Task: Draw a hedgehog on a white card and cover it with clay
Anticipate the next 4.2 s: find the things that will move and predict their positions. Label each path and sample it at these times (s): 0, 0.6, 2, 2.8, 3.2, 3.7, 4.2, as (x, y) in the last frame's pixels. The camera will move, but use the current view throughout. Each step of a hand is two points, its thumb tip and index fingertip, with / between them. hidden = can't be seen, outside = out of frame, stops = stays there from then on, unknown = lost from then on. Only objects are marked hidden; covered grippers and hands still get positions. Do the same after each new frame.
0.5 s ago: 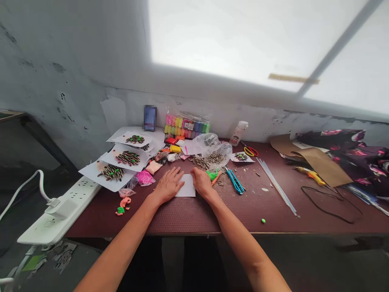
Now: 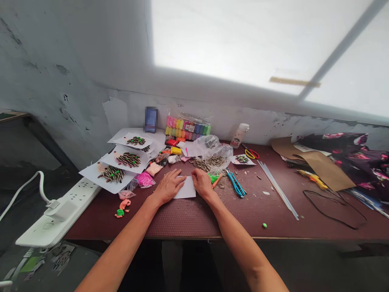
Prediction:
left hand: (182, 183)/(186, 177) (181, 182)/(185, 176) (179, 180)/(181, 178) (168, 176)/(174, 172) (163, 172)/(171, 170) (163, 174)/(171, 170) (165, 177)/(172, 168)
right hand: (194, 174)/(190, 174) (195, 174)/(191, 172) (196, 174)/(193, 174) (196, 177)/(191, 175) (212, 180)/(208, 181) (215, 182)/(215, 177) (206, 178)/(205, 178)

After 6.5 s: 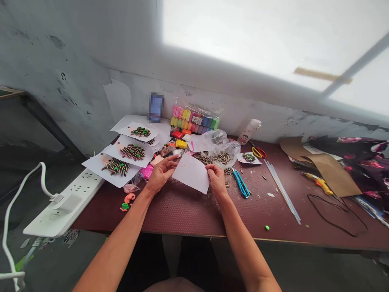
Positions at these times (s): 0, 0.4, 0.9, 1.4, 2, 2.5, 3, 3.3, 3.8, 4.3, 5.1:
orange marker pen: (224, 177) (224, 177) (224, 177) (222, 176) (221, 174) (210, 170) (189, 165) stops
left hand: (178, 169)/(179, 156) (179, 166)/(177, 167) (171, 162)/(171, 161) (181, 178)/(186, 173) (181, 178)/(186, 173) (174, 176)/(182, 166) (177, 178)/(181, 167) (177, 177)/(181, 167) (178, 177)/(180, 168) (179, 178)/(180, 172) (177, 178)/(179, 166)
right hand: (208, 170)/(206, 169) (207, 172)/(202, 171) (202, 178)/(202, 177) (222, 175)/(223, 180) (221, 179)/(222, 182) (207, 170)/(207, 171) (187, 167)/(188, 168) (186, 170)/(186, 170) (184, 170)/(184, 172) stops

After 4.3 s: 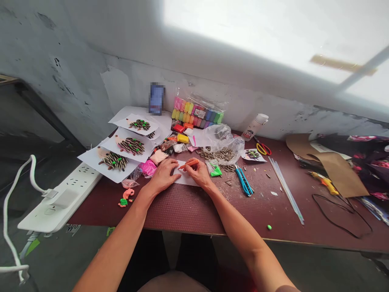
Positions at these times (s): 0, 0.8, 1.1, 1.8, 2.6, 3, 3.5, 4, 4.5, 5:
orange marker pen: (189, 164) (188, 164) (189, 163) (189, 164) (188, 164) (189, 164) (193, 164) (198, 164) stops
right hand: (186, 166)/(185, 167) (185, 165)/(183, 168) (184, 165)/(182, 169) (185, 166)/(182, 170) (185, 165)/(181, 169) (185, 166)/(181, 169) (189, 166)/(186, 169) (196, 165)/(189, 167) stops

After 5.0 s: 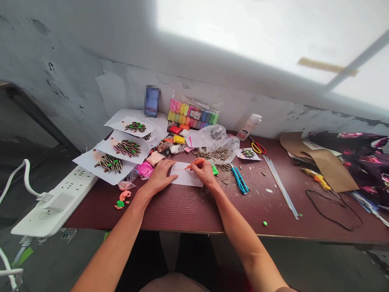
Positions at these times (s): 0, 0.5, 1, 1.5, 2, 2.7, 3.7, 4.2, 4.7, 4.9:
orange marker pen: (195, 164) (195, 164) (197, 164) (201, 165) (205, 167) (210, 172) (184, 168) stops
right hand: (192, 165)/(187, 167) (192, 165)/(187, 167) (194, 166)/(191, 168) (198, 167)/(194, 168) (201, 169)/(201, 171) (205, 175)/(205, 177) (181, 169)/(181, 172) stops

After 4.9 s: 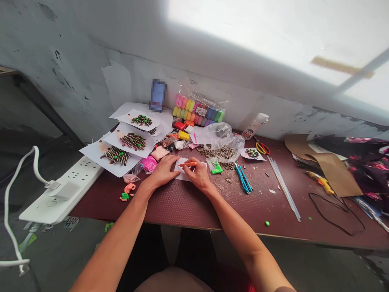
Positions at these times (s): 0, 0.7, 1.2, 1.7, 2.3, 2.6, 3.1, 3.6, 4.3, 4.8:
orange marker pen: (188, 164) (188, 164) (208, 157) (194, 164) (188, 166) (188, 166) (188, 167) (189, 168) (198, 173) (210, 175)
right hand: (185, 165)/(184, 168) (186, 164)/(185, 167) (204, 158)/(203, 157) (190, 165)/(189, 167) (184, 167)/(183, 167) (184, 167)/(183, 167) (184, 167)/(183, 168) (186, 169)/(184, 170) (195, 173)/(192, 176) (205, 175)/(201, 177)

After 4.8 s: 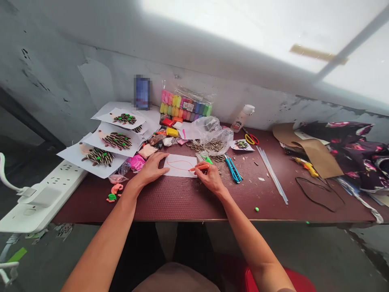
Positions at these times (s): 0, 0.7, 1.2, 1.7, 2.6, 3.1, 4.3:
orange marker pen: (199, 168) (203, 165) (196, 164) (190, 157) (177, 160) (177, 162) (198, 165)
right hand: (194, 169)/(191, 171) (200, 166)/(197, 169) (193, 165)/(189, 167) (188, 155)/(186, 160) (172, 161)/(170, 162) (173, 162)/(170, 164) (195, 166)/(191, 170)

